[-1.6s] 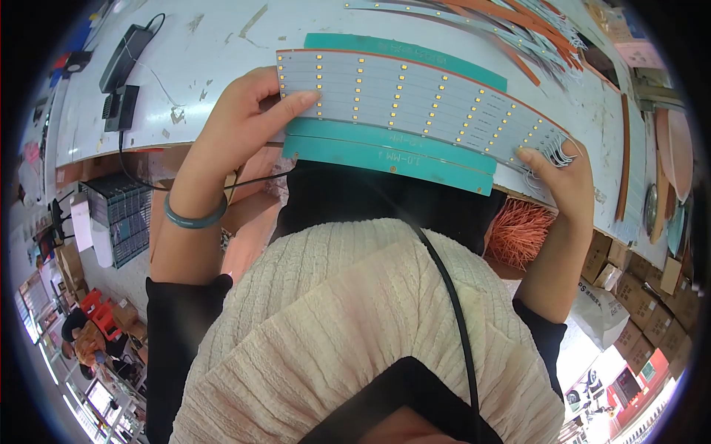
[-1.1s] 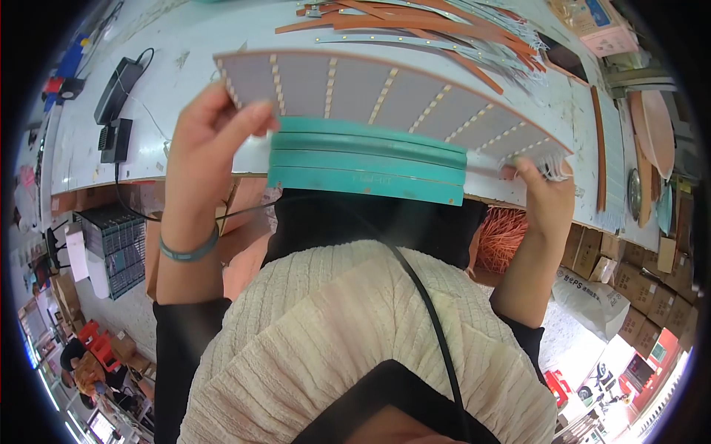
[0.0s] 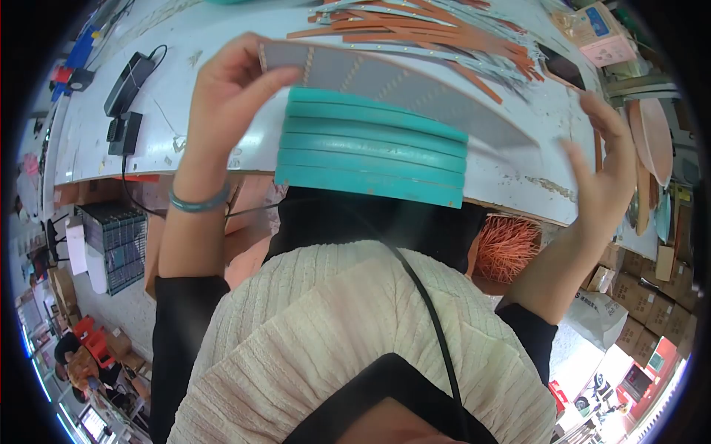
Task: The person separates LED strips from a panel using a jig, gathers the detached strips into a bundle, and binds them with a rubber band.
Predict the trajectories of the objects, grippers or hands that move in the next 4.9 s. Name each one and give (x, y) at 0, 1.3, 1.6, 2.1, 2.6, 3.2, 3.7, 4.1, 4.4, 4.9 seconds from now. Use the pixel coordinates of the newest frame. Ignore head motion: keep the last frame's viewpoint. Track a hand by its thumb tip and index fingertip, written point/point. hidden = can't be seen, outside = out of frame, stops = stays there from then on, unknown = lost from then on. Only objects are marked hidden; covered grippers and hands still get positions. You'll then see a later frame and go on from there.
LED strip panel with orange backing: (394, 89) (384, 152) (385, 131) (389, 135) (477, 113) stops
single narrow LED strip: hidden hidden hidden hidden (353, 153) (305, 147) (307, 145) (388, 160) (393, 154) (404, 158)
left hand: (294, 71)/(291, 58) (322, 148)/(324, 135) (324, 147)/(330, 121) (330, 138)/(344, 110) (304, 158)/(303, 146) (283, 144)/(277, 142) (286, 138)/(281, 140) (366, 155)/(362, 146) (379, 148)/(371, 143) (392, 152)/(384, 146)
right hand: (562, 129)/(586, 99) (426, 168)/(430, 151) (420, 162)/(414, 132) (431, 155)/(426, 127) (401, 154)/(400, 133) (323, 155)/(336, 145) (321, 152)/(335, 146) (414, 168)/(425, 159) (410, 157)/(418, 154) (466, 175)/(470, 170)

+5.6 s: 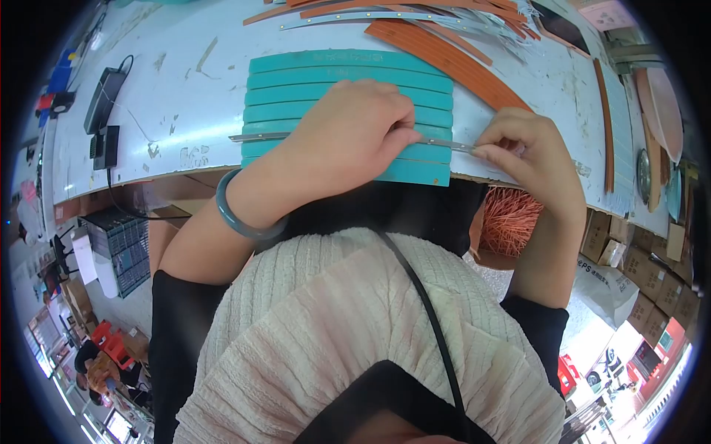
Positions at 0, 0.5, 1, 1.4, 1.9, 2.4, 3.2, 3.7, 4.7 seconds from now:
LED strip panel with orange backing: (467, 72) (467, 72) (468, 71) (487, 90) (432, 83) (344, 125) (351, 129) (356, 126) (427, 8)
single narrow LED strip: (422, 141) (432, 132) (375, 107) hidden hidden hidden hidden hidden hidden
left hand: (412, 135)/(398, 128) (422, 126)/(408, 121) (348, 105)/(344, 93) (440, 2)/outside (322, 34)/(316, 15) (245, 140)/(241, 132) (297, 138)/(291, 118) (297, 134)/(291, 116) (348, 6)/outside
right hand: (480, 152)/(483, 145) (454, 140)/(465, 145) (507, 127)/(522, 99) (529, 144)/(536, 120) (528, 134)/(524, 123) (427, 137)/(430, 125) (409, 137)/(422, 126) (419, 142)/(425, 120) (476, 24)/(487, 17)

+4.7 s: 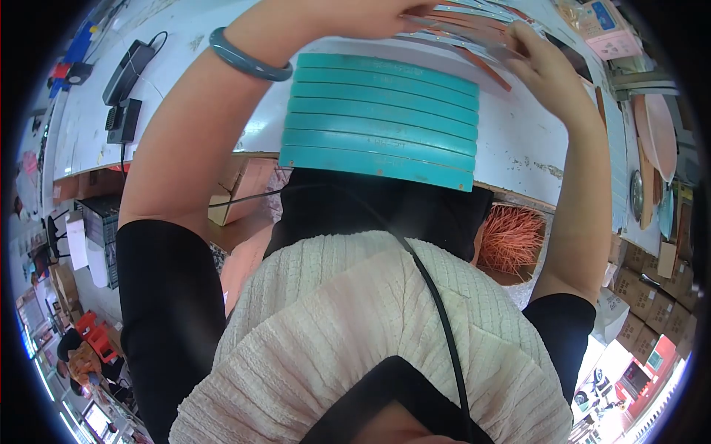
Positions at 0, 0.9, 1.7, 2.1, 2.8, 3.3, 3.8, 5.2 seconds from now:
LED strip panel with orange backing: (461, 33) (414, 122) (451, 86) (393, 131) (390, 125) (454, 50) (398, 139) (394, 133)
left hand: (407, 22)/(407, 12) (365, 127)/(370, 104) (381, 72)/(385, 60) (344, 133)/(350, 120) (368, 120)/(358, 110) (413, 43)/(419, 32) (359, 134)/(378, 120) (370, 135)/(366, 119)
right hand: (504, 53)/(514, 48) (464, 137)/(469, 137) (513, 123)/(522, 109) (470, 155)/(478, 148) (420, 130)/(437, 125) (496, 80)/(505, 59) (446, 153)/(451, 144) (426, 141)/(442, 137)

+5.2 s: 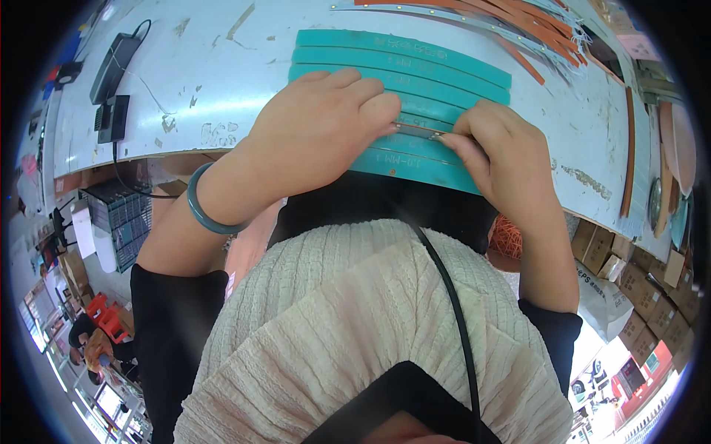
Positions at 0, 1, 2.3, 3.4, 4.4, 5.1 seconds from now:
LED strip panel with orange backing: (411, 129) (522, 19) (404, 131) (428, 130) (469, 59) (408, 135)
left hand: (382, 130)/(377, 112) outside (383, 119)/(371, 109) (389, 120)/(373, 113) (426, 48)/(426, 35) (362, 127)/(369, 122)
right hand: (448, 140)/(467, 136) (563, 54)/(572, 44) (445, 137)/(466, 134) (490, 145)/(505, 147) (545, 111)/(545, 105) (486, 159)/(488, 149)

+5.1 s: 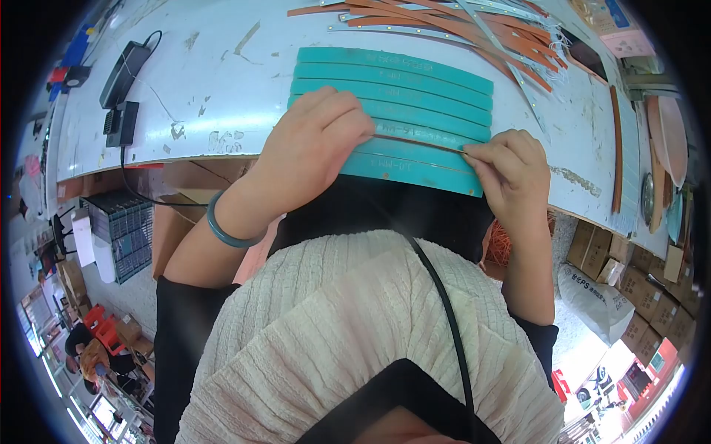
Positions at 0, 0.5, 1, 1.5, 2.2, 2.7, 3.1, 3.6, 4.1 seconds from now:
LED strip panel with orange backing: (400, 141) (402, 142) (402, 161) (418, 145) (417, 156) hidden hidden hidden hidden
bunch of orange and white LED strips: (472, 24) (472, 24) (472, 24) (472, 24) (472, 24) (472, 24) outside outside outside
left hand: (358, 134)/(364, 129) (371, 188)/(385, 127) (363, 187)/(380, 155) (387, 191)/(412, 135) (386, 191)/(409, 148) (268, 136)/(275, 115) (142, 104)/(141, 95) outside outside
right hand: (473, 160)/(474, 151) (423, 192)/(435, 138) (436, 189)/(453, 156) (476, 166)/(479, 153) (474, 193)/(481, 175) (561, 137)/(574, 135) (520, 75)/(528, 60) (523, 79)/(545, 52) (486, 42)/outside

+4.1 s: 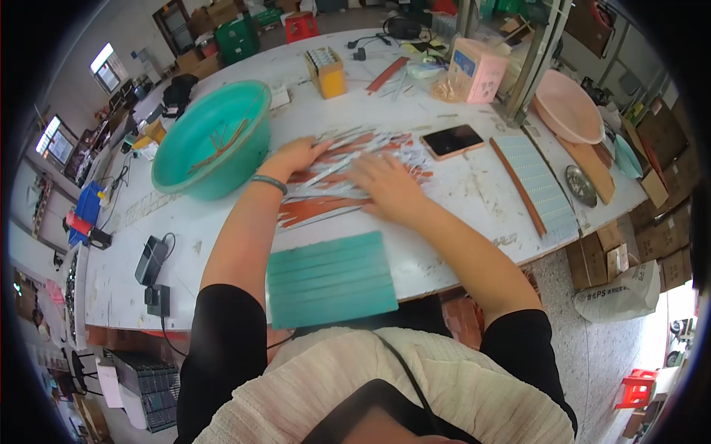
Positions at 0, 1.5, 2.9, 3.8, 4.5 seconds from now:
left hand: (331, 144)/(314, 143) (334, 198)/(311, 155) (334, 196)/(312, 152) unknown
right hand: (365, 204)/(350, 173) (433, 88)/(432, 80) (446, 86)/(443, 78) (440, 98)/(446, 85) (457, 58)/(465, 57)

